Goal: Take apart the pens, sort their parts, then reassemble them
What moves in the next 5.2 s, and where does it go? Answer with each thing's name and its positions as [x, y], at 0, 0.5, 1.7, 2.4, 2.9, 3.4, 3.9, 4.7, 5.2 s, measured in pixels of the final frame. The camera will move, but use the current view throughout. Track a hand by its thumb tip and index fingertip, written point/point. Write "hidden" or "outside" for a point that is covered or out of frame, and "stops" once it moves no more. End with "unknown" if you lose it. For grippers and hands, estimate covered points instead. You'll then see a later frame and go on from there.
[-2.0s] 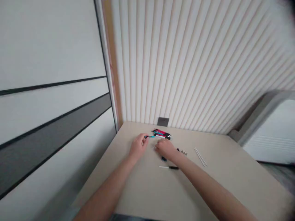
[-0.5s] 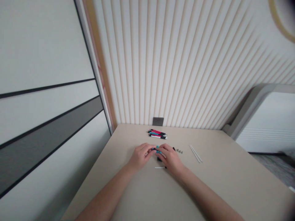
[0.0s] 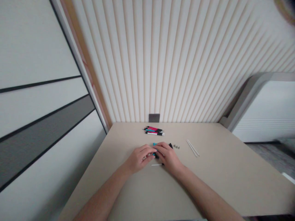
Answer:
black pen grip: [163, 165] [163, 165] [166, 164] [168, 161] [174, 157] [168, 158] [172, 155] [171, 156] [172, 159]
white ink refill: [157, 165] [157, 165] [158, 165] [161, 160] [157, 149] [169, 152] [197, 137] [191, 144] [190, 143]
left hand: [153, 157]/[156, 153] [150, 155]/[152, 154] [154, 158]/[158, 152] [158, 160]/[160, 155] [149, 150]/[149, 151] [162, 158]/[162, 159] [164, 160]/[170, 156] [166, 163]/[167, 164] [166, 164]/[171, 163]
right hand: [157, 152]/[152, 149] [163, 149]/[158, 148] [167, 166]/[165, 165] [167, 163]/[166, 163] [173, 159]/[169, 156] [170, 157]/[166, 155] [199, 137]/[196, 137] [191, 148]/[189, 142] [191, 146]/[188, 142]

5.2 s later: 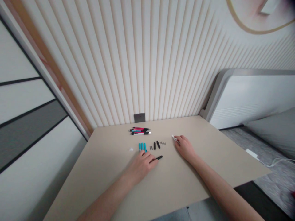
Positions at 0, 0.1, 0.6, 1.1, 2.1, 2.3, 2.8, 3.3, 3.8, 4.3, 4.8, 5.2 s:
black pen grip: [159, 158] [160, 158] [157, 163] [158, 160] [155, 163] [155, 163] [155, 163] [156, 163] [158, 162] [157, 161] [156, 150] [158, 146]
left hand: [154, 164]/[158, 162] [154, 164]/[158, 162] [152, 163]/[155, 162] [145, 154]/[148, 153] [156, 172]/[158, 166] [156, 170]/[159, 167] [156, 169]/[159, 167] [156, 169]/[159, 167] [156, 169]/[158, 167] [154, 168]/[153, 168] [148, 157]/[152, 154] [152, 156]/[152, 157]
right hand: [177, 141]/[174, 137] [176, 141]/[173, 137] [159, 163]/[156, 161] [160, 161]/[158, 160] [150, 150]/[152, 152] [149, 152]/[151, 151] [150, 150]/[150, 152] [151, 150]/[150, 151] [153, 150]/[151, 149] [158, 156]/[156, 156] [156, 153]/[155, 152] [158, 146]/[160, 148]

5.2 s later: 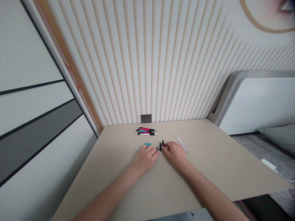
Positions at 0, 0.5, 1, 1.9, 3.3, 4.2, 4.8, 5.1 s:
white pen barrel: [144, 134] [144, 134] [144, 134] [144, 134] [145, 135] [148, 151] stops
black pen grip with refill: [152, 134] [152, 134] [152, 134] [152, 134] [152, 135] [157, 151] stops
silver pen tip: [155, 134] [155, 134] [155, 134] [155, 134] [155, 134] [163, 151] hidden hidden
left hand: [157, 156]/[158, 157] [160, 150]/[161, 151] [162, 150]/[163, 149] [163, 151]/[164, 149] [141, 137]/[143, 136] [142, 152]/[142, 151] [139, 151]/[143, 147] [139, 149]/[141, 149]
right hand: [164, 146]/[166, 149] [166, 149]/[166, 149] [168, 149]/[168, 152] [168, 148]/[170, 151] [169, 147]/[170, 152] [162, 152]/[160, 154] [162, 149]/[163, 157] [162, 149]/[161, 158]

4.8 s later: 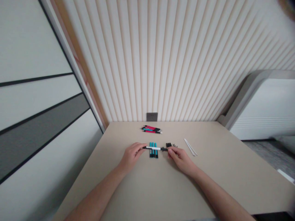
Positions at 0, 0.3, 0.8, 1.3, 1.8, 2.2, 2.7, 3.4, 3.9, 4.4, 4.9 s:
black pen grip with refill: [164, 150] [164, 151] [164, 150] [166, 150] [164, 148] [163, 147] [163, 147] [162, 144] stops
silver pen tip: hidden hidden hidden hidden [168, 147] [168, 147] [169, 147] [178, 139] [178, 145] [175, 144] [173, 143]
right hand: [169, 150]/[169, 158] [169, 150]/[167, 159] [170, 148]/[169, 158] [171, 147]/[172, 157] [170, 148]/[167, 147] [169, 148]/[168, 148] [170, 149]/[168, 147] [181, 141]/[178, 140] [182, 148]/[178, 146] [175, 146]/[174, 144] [174, 145]/[171, 143]

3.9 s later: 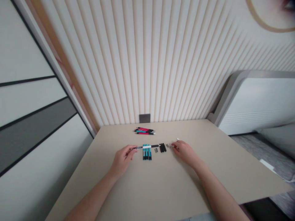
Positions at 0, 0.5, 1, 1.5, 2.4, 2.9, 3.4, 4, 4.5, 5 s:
white pen barrel: [145, 147] [145, 147] [146, 147] [145, 147] [146, 149] [149, 152] [148, 153] [148, 154] [146, 151] [146, 151]
black pen grip with refill: [155, 146] [155, 147] [155, 146] [155, 146] [156, 149] [158, 152] [157, 152] [157, 154] [156, 151] [156, 151]
left hand: [135, 150]/[137, 148] [136, 150]/[137, 148] [136, 150]/[138, 148] [135, 150]/[137, 148] [136, 151]/[138, 149] [138, 154]/[140, 154] [138, 154]/[140, 155] [138, 155]/[140, 157] [135, 153]/[138, 152] [135, 153]/[138, 152]
right hand: [175, 148]/[171, 147] [168, 147]/[167, 144] [167, 145]/[165, 144] [169, 144]/[167, 144] [165, 146]/[161, 145] [161, 151]/[161, 157] [160, 154]/[160, 155] [159, 155]/[160, 158] [159, 153]/[157, 150] [160, 153]/[157, 149]

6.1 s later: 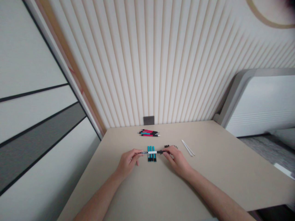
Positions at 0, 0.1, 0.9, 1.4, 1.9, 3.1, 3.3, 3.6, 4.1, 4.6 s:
white pen barrel: [150, 152] [150, 153] [150, 151] [147, 149] [140, 143] [152, 157] [152, 157] [153, 156] [136, 144] [134, 144]
black pen grip with refill: [160, 152] [161, 152] [161, 151] [163, 150] [161, 157] [157, 168] stops
left hand: [141, 154]/[143, 153] [140, 154]/[143, 153] [139, 154]/[142, 152] [137, 151]/[139, 149] [132, 147]/[134, 145] [146, 157]/[147, 154] [146, 156]/[145, 154] [144, 157]/[144, 155] [132, 147]/[131, 146] [130, 147]/[130, 145]
right hand: [165, 154]/[162, 153] [164, 155]/[162, 152] [165, 153]/[163, 151] [167, 152]/[164, 150] [166, 158]/[163, 157] [156, 163]/[153, 163] [156, 162]/[154, 163] [158, 160]/[155, 160] [160, 158]/[158, 157] [145, 152]/[146, 152]

